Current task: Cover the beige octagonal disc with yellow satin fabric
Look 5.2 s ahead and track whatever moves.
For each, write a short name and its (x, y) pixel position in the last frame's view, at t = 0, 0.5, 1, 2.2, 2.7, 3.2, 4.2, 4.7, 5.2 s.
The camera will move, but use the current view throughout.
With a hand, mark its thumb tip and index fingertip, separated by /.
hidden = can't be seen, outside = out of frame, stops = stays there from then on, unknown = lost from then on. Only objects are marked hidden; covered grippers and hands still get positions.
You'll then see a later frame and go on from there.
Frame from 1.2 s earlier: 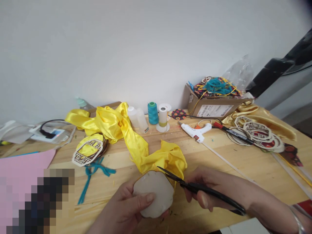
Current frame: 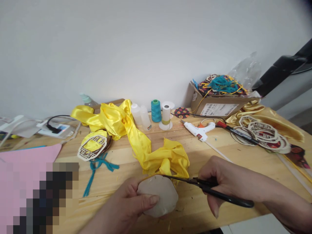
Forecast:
beige octagonal disc: (158, 196) (159, 197) (161, 199) (164, 205) hidden hidden hidden (168, 195) (149, 138)
large black scissors: (207, 189) (208, 191) (207, 191) (207, 196) (208, 197) (207, 195) (204, 196) (230, 176) (246, 151)
yellow satin fabric: (140, 142) (140, 142) (140, 142) (140, 143) hidden hidden hidden (140, 142) (134, 132)
left hand: (161, 197)/(169, 186) (162, 201)/(170, 192) (164, 202)/(171, 193) (167, 213)/(177, 203) unknown
right hand: (202, 205)/(216, 205) (212, 226)/(212, 201) (203, 216)/(213, 208) outside/(219, 203) (209, 221)/(221, 215) (208, 226)/(218, 217) (206, 222)/(213, 207) (221, 175)/(236, 179) (242, 152)/(252, 159)

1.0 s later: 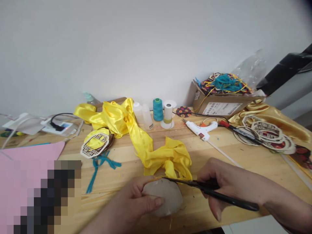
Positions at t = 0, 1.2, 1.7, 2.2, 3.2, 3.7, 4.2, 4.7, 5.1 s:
beige octagonal disc: (163, 197) (167, 204) hidden hidden hidden (170, 193) (151, 136) (163, 160) (169, 161)
large black scissors: (210, 190) (210, 195) (211, 196) (209, 194) (207, 195) (233, 175) (249, 151) (243, 150) (239, 150)
yellow satin fabric: (142, 140) (142, 141) hidden hidden hidden (142, 140) (136, 131) (133, 130) (133, 130)
left hand: (166, 200)/(173, 191) (169, 211)/(179, 201) unknown
right hand: (206, 215)/(215, 208) (215, 233)/(222, 202) (212, 220)/(224, 214) (211, 225)/(221, 216) (208, 221)/(216, 206) (224, 175)/(239, 179) (246, 152)/(255, 159) (212, 144)/(207, 139) (169, 161)/(162, 152)

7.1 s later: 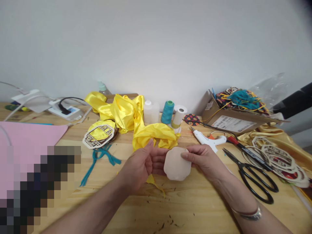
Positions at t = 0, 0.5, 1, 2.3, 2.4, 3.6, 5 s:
beige octagonal disc: (177, 164) (174, 172) (172, 170) (173, 167) (172, 167) (167, 163) (166, 163)
large black scissors: (248, 172) (248, 172) (248, 172) (248, 172) (248, 172) (195, 153) (191, 154)
left hand: (158, 140)/(176, 153) (180, 177)/(184, 161) (176, 175)/(185, 168) (176, 170)/(182, 151) (176, 169)/(182, 151) (170, 165)/(173, 150) (169, 165)/(172, 151)
right hand: (181, 154)/(179, 155) (179, 162)/(180, 168) (177, 163)/(175, 167) (179, 162)/(173, 159) (178, 160)/(171, 159) (196, 163)/(195, 149) (190, 155)/(192, 149)

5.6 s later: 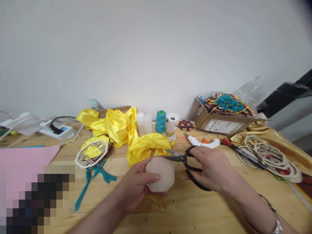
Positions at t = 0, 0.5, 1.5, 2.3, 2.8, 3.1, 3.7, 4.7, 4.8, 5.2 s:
beige octagonal disc: (160, 174) (161, 175) (162, 175) (162, 176) (163, 174) (168, 181) (172, 187) (167, 179) (168, 180) (170, 183)
large black scissors: (189, 162) (188, 166) (189, 168) (188, 166) (197, 164) (196, 162) (195, 168) (202, 177) (202, 177) (203, 181)
left hand: (163, 177)/(166, 162) (164, 177)/(167, 161) (164, 177)/(168, 162) (165, 178)/(168, 164) (165, 176)/(167, 159) (171, 184)/(175, 164) (174, 190)/(177, 164) (172, 182)/(175, 169) (172, 183)/(176, 170) (174, 187)/(179, 172)
right hand: (187, 168)/(190, 158) (188, 168)/(191, 162) (185, 174)/(191, 163) (187, 166)/(192, 165) (188, 168)/(198, 169) (181, 181)/(188, 168) (179, 178)/(186, 173) (192, 192)/(206, 182) (193, 194)/(207, 184) (194, 202)/(209, 191)

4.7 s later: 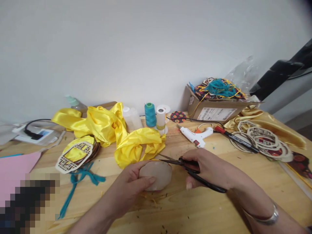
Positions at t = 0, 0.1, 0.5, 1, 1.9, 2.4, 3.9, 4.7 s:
beige octagonal disc: (156, 176) (156, 177) (158, 181) (157, 181) (157, 184) (159, 186) (156, 182) (157, 179)
large black scissors: (192, 170) (192, 171) (192, 175) (193, 177) (190, 177) (190, 178) (202, 163) (202, 163)
left hand: (160, 179)/(164, 165) (160, 180)/(165, 166) (162, 185)/(168, 168) (158, 186)/(165, 169) (160, 190)/(168, 173) (159, 194)/(168, 179) (156, 180)/(161, 152) (150, 172)/(156, 151)
right hand: (182, 187)/(197, 175) (183, 189)/(197, 177) (184, 197)/(200, 183) (186, 197)/(201, 188) (189, 197)/(204, 183) (185, 201)/(202, 190) (152, 181)/(154, 179) (155, 169)/(160, 179)

